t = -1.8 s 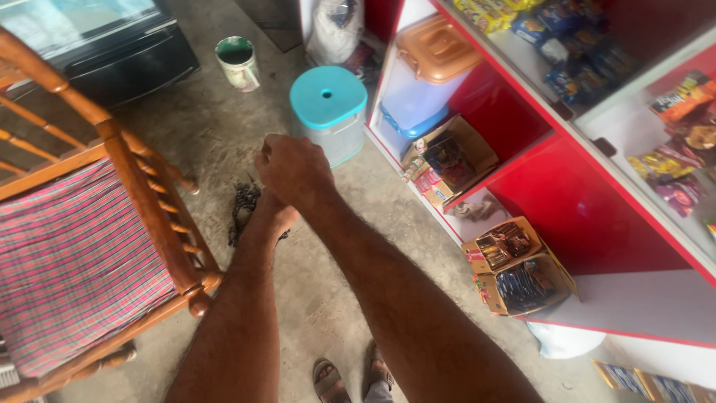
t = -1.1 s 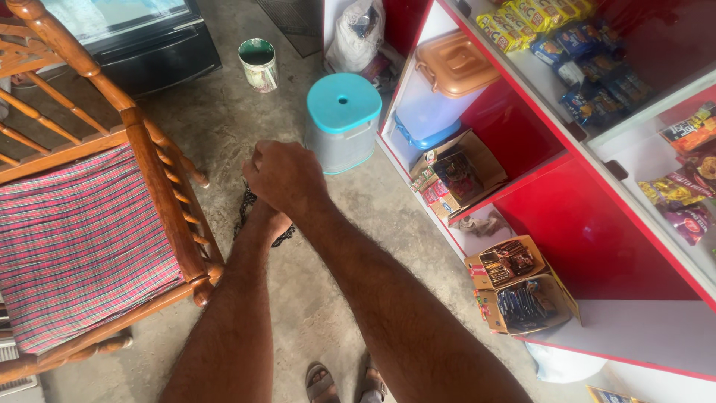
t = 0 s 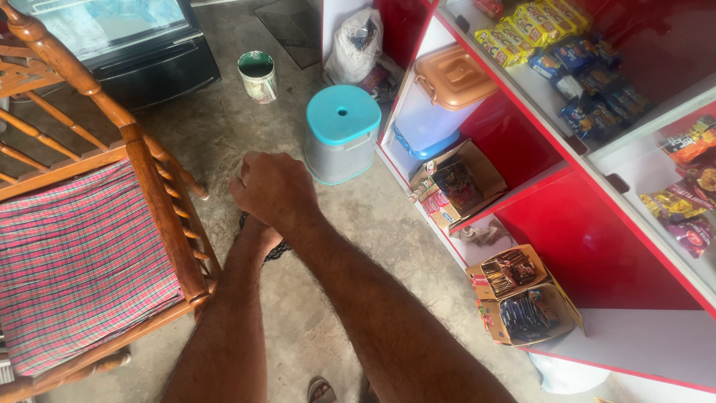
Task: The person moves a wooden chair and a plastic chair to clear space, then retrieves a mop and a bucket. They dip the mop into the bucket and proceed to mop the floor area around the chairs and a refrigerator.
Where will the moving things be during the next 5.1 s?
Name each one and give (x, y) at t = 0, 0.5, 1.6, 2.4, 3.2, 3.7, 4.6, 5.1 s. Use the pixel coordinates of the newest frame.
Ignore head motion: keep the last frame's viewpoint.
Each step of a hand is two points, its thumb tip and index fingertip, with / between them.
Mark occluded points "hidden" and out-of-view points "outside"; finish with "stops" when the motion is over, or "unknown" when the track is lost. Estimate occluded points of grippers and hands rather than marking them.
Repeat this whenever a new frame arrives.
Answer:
black string mop: (275, 249) (242, 219) (294, 204) (323, 116) (317, 157) (343, 164) (364, 157) (360, 142)
left hand: (302, 202)/(298, 188) (302, 203)/(294, 182) (309, 168)/(298, 171) (323, 135)/(316, 140) (348, 141)/(336, 153) (363, 141)/(362, 151) (400, 142)/(399, 138) (388, 142)/(385, 140)
right hand: (233, 181)/(252, 180) (233, 178)/(250, 176) (303, 110)/(300, 130) (317, 120)/(325, 133) (344, 91)/(352, 116) (386, 91)/(389, 121) (444, 88)/(442, 115) (395, 116)/(395, 133)

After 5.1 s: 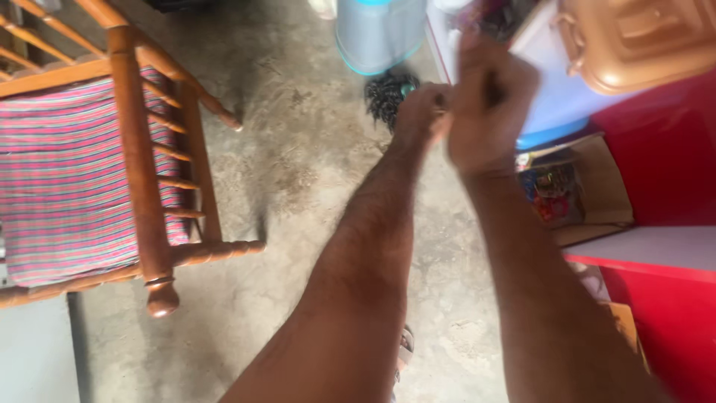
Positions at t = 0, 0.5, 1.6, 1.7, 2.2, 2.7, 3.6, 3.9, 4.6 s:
black string mop: (401, 93) (248, 209) (223, 261) (202, 270) (349, 246) (360, 259) (339, 265) (219, 365) outside
left hand: (461, 99)/(458, 95) (326, 181)/(323, 193) (331, 204)/(330, 211) (308, 223)/(305, 220) (457, 203)/(448, 203) (445, 203)/(452, 180) (455, 233)/(447, 222) (371, 255)/(347, 250) (77, 311)/(122, 300)
right hand: (469, 44)/(460, 87) (391, 122)/(370, 144) (398, 184)/(382, 240) (341, 212)/(344, 272) (498, 250)/(481, 290) (372, 263)/(407, 263) (361, 261)/(401, 267) (79, 322)/(158, 328) outside

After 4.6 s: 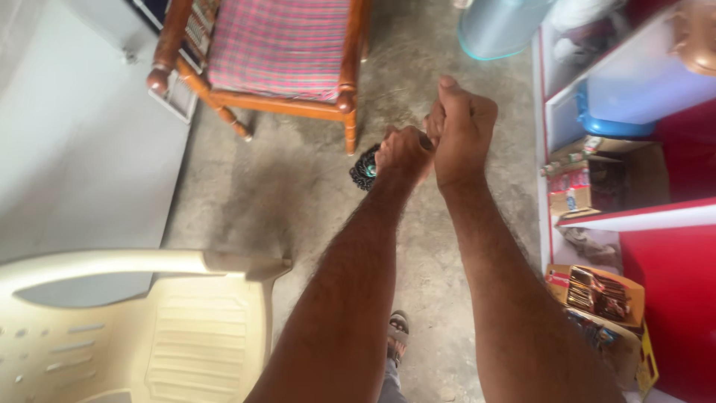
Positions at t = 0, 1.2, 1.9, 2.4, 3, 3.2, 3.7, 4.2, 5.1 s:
black string mop: (368, 170) (320, 173) (474, 179) (407, 203) (541, 215) (489, 216) (317, 214) (193, 195) (83, 216)
left hand: (432, 132)/(421, 145) (389, 158)/(385, 160) (533, 193)/(516, 194) (464, 196)/(459, 202) (597, 238)/(594, 234) (553, 222)/(541, 220) (373, 193)/(369, 195) (262, 179)/(259, 177) (144, 170)/(150, 169)
right hand: (450, 83)/(447, 130) (407, 74)/(398, 119) (559, 126)/(548, 165) (570, 146)/(547, 164) (676, 179)/(664, 185) (659, 166)/(637, 184) (401, 151)/(403, 183) (157, 182)/(179, 207) outside/(1, 164)

